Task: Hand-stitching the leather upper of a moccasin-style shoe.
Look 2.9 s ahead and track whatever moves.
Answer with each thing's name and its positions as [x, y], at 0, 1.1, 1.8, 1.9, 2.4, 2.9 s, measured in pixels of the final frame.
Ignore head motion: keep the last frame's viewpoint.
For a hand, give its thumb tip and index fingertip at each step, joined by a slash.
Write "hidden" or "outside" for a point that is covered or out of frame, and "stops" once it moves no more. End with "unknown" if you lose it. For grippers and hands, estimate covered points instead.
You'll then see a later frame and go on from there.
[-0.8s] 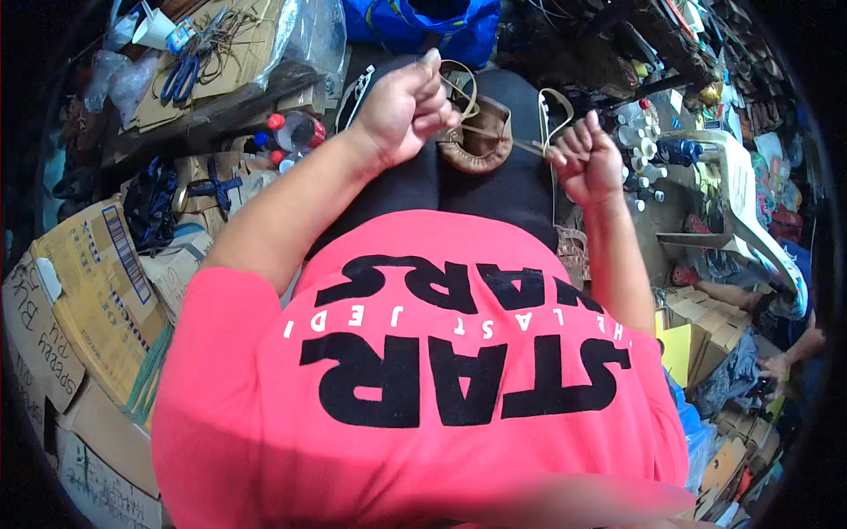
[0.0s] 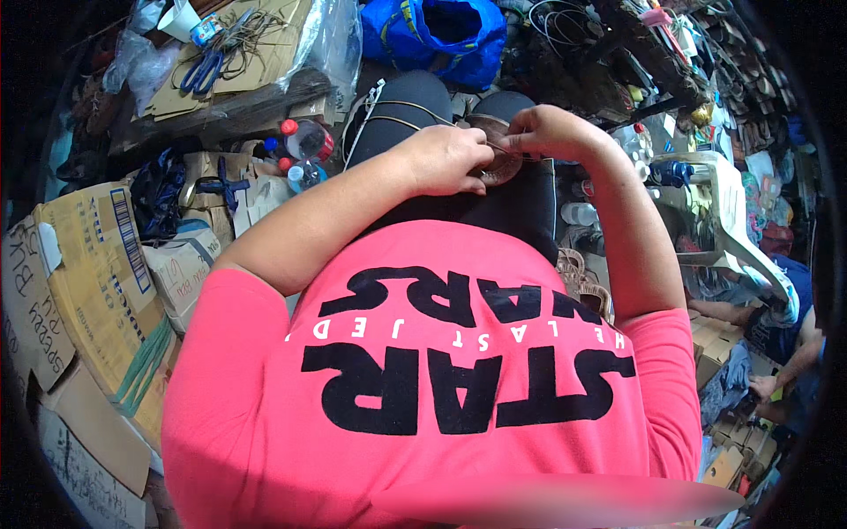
tan leather lace: [421, 111] [431, 108] [527, 166] [526, 167] [521, 156] [527, 164]
left hand: [478, 192]/[477, 165] [490, 198]/[485, 176] [515, 152]/[519, 151] [514, 151]/[520, 152] [506, 150]/[520, 152] [507, 157]/[522, 154]
right hand: [505, 146]/[515, 143] [534, 182]/[549, 195] [545, 176]/[537, 165] [544, 175]/[536, 164] [531, 170]/[530, 162] [541, 168]/[530, 160]

